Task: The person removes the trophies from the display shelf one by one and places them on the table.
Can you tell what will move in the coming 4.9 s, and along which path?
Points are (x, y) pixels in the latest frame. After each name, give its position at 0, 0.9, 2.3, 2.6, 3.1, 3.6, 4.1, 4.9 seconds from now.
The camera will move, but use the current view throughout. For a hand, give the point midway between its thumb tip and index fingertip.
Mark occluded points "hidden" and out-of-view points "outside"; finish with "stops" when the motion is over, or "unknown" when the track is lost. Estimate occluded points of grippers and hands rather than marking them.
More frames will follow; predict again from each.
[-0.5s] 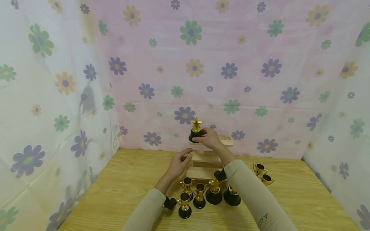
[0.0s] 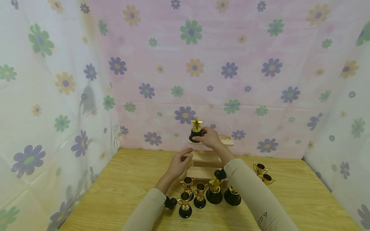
gold star trophy with black base: (197, 131) (199, 130) (216, 131) (220, 133) (228, 139) (233, 146) (232, 159) (228, 190)
right hand: (193, 134) (195, 134) (211, 136) (215, 138) (222, 143) (229, 147) (227, 164) (224, 192)

